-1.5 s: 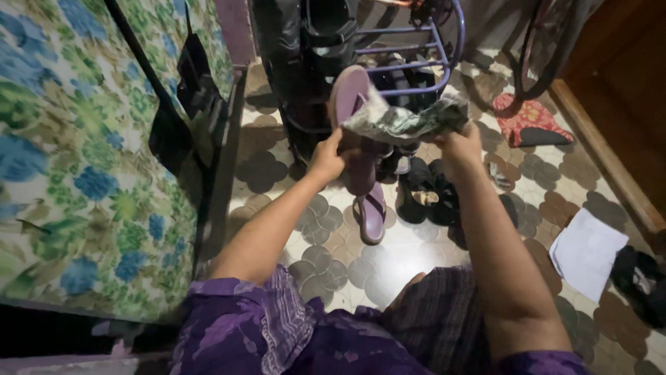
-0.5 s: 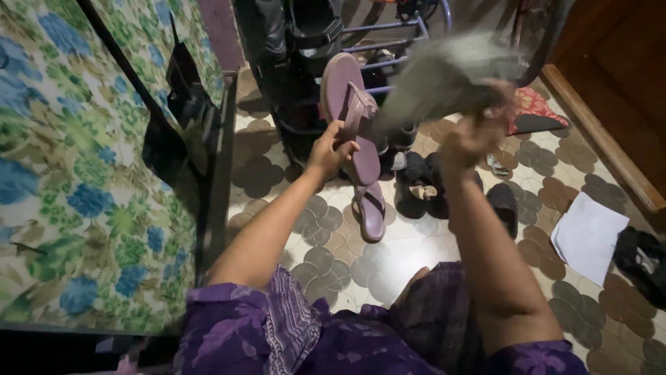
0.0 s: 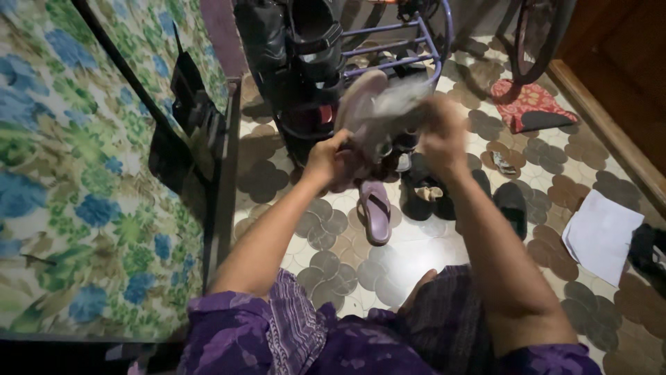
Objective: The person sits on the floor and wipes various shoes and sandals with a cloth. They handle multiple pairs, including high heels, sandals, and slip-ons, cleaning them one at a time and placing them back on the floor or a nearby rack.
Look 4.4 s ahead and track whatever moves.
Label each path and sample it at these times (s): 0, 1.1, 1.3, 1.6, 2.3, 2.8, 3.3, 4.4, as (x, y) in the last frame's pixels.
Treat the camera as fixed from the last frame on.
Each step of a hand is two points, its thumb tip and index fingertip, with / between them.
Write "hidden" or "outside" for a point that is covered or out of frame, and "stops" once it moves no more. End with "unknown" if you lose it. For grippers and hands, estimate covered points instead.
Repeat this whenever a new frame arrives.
purple flip-flop: (355, 127) (349, 160) (347, 158) (351, 155) (331, 150) (336, 153) (340, 150) (334, 200)
grey-green patterned cloth: (390, 112) (432, 142) (510, 41) (386, 182) (380, 192) (352, 221) (371, 152) (410, 197)
left hand: (351, 151)/(350, 133) (336, 155)/(343, 143) (336, 155)/(343, 144) (332, 138)/(331, 145) (332, 135)/(337, 151) (338, 135)/(346, 150) (340, 135)/(351, 148) (332, 201)/(329, 196)
right hand: (425, 138)/(422, 115) (447, 136)/(445, 123) (469, 95)/(470, 86) (407, 180)/(401, 172) (389, 174)/(375, 166) (379, 199)/(368, 199) (396, 175)/(391, 175) (427, 189)/(424, 182)

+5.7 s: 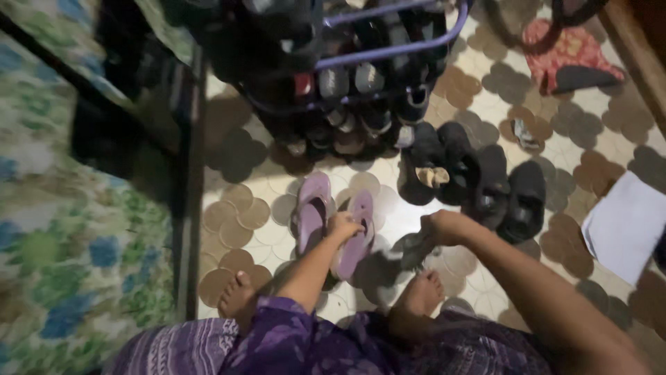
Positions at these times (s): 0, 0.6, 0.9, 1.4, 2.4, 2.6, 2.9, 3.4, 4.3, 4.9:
purple flip-flop: (354, 235) (303, 207) (270, 192) (264, 249) (306, 199) (298, 192) (297, 182) (328, 199) (283, 185) (335, 206)
grey-green patterned cloth: (414, 248) outside (343, 240) (306, 127) (479, 44) (367, 237) (384, 73) (328, 149) (373, 206) (449, 152)
left hand: (362, 227)/(356, 220) (324, 151)/(309, 123) (306, 149)/(282, 120) (279, 178)/(293, 151) (303, 157)/(303, 142) (301, 157)/(299, 152) (297, 151)/(295, 145) (326, 172)/(326, 167) (286, 188)/(301, 177) (327, 195)/(323, 186)
right hand: (425, 243)/(427, 233) (519, 73)/(588, 35) (368, 238)/(338, 219) (387, 155)/(363, 131) (452, 123)/(492, 74) (389, 196)/(363, 188) (393, 149)/(395, 146) (330, 189)/(332, 169) (386, 207)/(360, 187) (479, 139)/(472, 124)

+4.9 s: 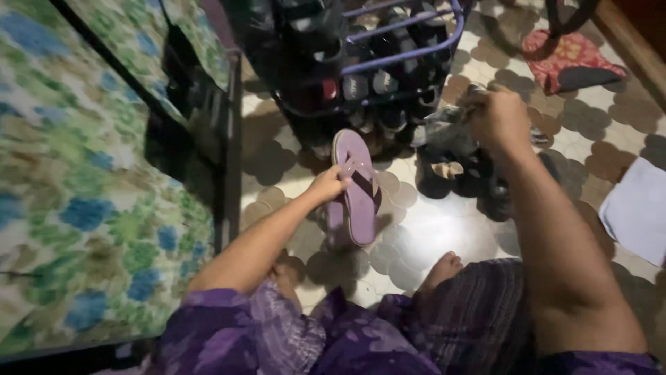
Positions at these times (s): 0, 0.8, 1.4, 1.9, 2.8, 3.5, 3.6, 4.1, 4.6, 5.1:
purple flip-flop: (335, 217) (329, 205) (277, 212) (286, 220) stops
purple flip-flop: (356, 186) (359, 207) (307, 200) (314, 209) stops
grey-green patterned cloth: (450, 127) (452, 194) (444, 208) (405, 234) (420, 253) (467, 203) (471, 203) (523, 81) (416, 184) (365, 155)
black shoe with beige stuffing: (440, 165) (440, 165) (427, 159) (410, 194) (391, 235) (399, 218) (398, 219) (353, 181) (347, 157) (342, 141)
left hand: (348, 181)/(344, 175) (354, 215)/(348, 201) (300, 207)/(297, 204) (352, 214)/(358, 206) (387, 234)/(389, 240) (393, 210)/(394, 221) (394, 208)/(396, 218) (353, 191)/(345, 193) (350, 169)/(338, 169) (341, 177)/(346, 173)
right hand: (473, 113)/(466, 102) (471, 190)/(457, 175) (442, 195)/(432, 176) (406, 235)/(409, 232) (419, 253)/(420, 241) (454, 211)/(461, 190) (460, 215)/(465, 193) (533, 97)/(535, 84) (426, 164)/(410, 159) (419, 199)/(411, 191)

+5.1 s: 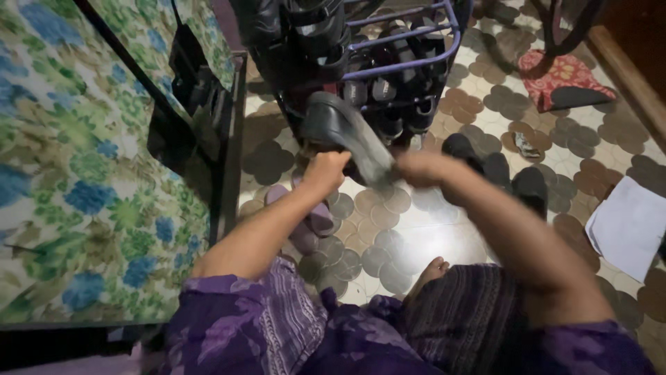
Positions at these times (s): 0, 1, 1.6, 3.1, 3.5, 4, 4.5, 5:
grey-green patterned cloth: (366, 146) (534, 41) (477, 21) (363, 146) (372, 144) (393, 134) (364, 121) (369, 115)
black shoe with beige stuffing: (343, 135) (359, 162) (346, 118) (363, 102) (367, 105) (360, 126) (358, 125) (376, 136)
left hand: (342, 167)/(347, 163) (348, 158)/(341, 150) (338, 122)/(325, 128) (335, 111)/(336, 114) (345, 120)/(331, 111) (372, 142)/(358, 122) (367, 179)/(390, 171) (387, 177)/(385, 174)
right hand: (418, 191)/(410, 183) (495, 107)/(510, 78) (487, 58)/(500, 39) (359, 156)/(362, 140) (382, 134)/(390, 123) (412, 118)/(416, 100) (379, 127)/(363, 103) (383, 111)/(371, 96)

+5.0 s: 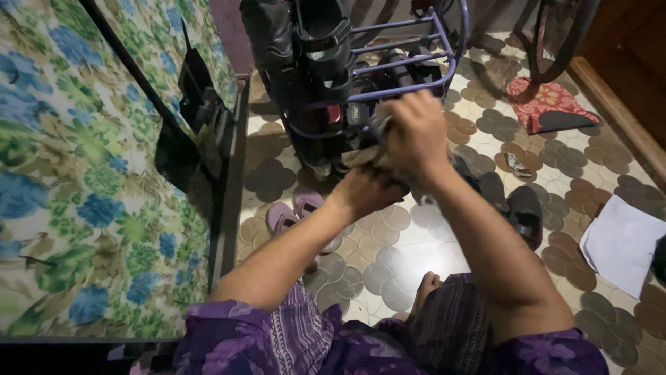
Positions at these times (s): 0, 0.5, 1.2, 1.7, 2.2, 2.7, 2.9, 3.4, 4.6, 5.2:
grey-green patterned cloth: (381, 130) (398, 161) (346, 218) (359, 196) (473, 236) (453, 227) (445, 228) (416, 271) (453, 227) (527, 81)
black shoe with beige stuffing: (383, 151) (371, 156) (355, 122) (353, 124) (353, 210) (356, 215) (352, 221) stops
black shoe: (463, 177) (463, 177) (463, 177) (463, 177) (463, 177) (463, 177) (455, 174) (406, 210) (413, 192) (403, 147)
left hand: (395, 190)/(392, 188) (355, 175)/(367, 156) (334, 136)/(334, 134) (333, 139)/(335, 134) (355, 205)/(328, 212) (359, 212)/(357, 214) (356, 222)/(354, 220) (382, 227)/(384, 225) (391, 199)/(399, 202) (409, 152)/(409, 149)
right hand: (394, 126)/(383, 112) (408, 150)/(398, 137) (365, 208)/(348, 195) (358, 205)/(355, 189) (463, 212)/(467, 207) (464, 207)/(467, 200) (450, 220)/(452, 212) (422, 271)/(413, 265) (453, 240)/(451, 224) (526, 99)/(536, 77)

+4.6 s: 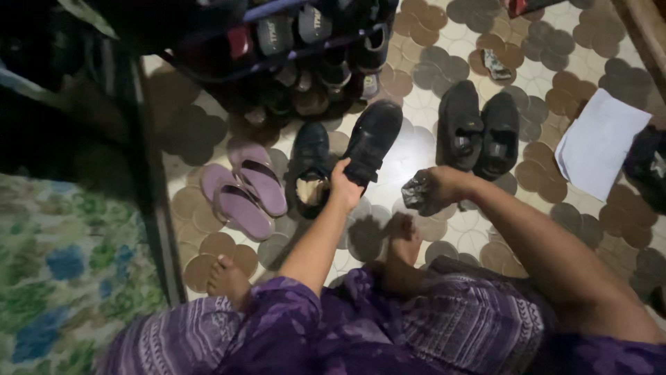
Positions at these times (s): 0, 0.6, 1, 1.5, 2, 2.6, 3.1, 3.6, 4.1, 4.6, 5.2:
grey-green patterned cloth: (420, 193) outside (386, 70) (346, 102) (367, 83) outside (367, 104) (395, 174) (381, 181) (427, 181) (418, 174)
black shoe: (373, 144) (345, 99) (322, 121) (300, 110) (303, 108) (291, 103) (305, 105) (315, 132) (322, 140) (357, 166) (359, 164)
left hand: (348, 158)/(359, 157) (352, 124)/(353, 116) (328, 146)/(328, 140) (311, 132)/(309, 121) (317, 135)/(314, 124) (311, 168)/(315, 161) (304, 164)/(305, 149) (307, 178)/(306, 170) (304, 167)/(306, 159) (331, 186)/(339, 170) (319, 193)/(313, 172)
right hand: (420, 210)/(418, 188) (521, 38)/outside (406, 94)/(414, 80) (415, 102)/(425, 82) (390, 130)/(375, 112) (429, 99)/(433, 71) (395, 119)/(397, 99) (389, 140)/(390, 133) (402, 145)/(397, 147) (428, 152)/(434, 147) (341, 212)/(357, 202)

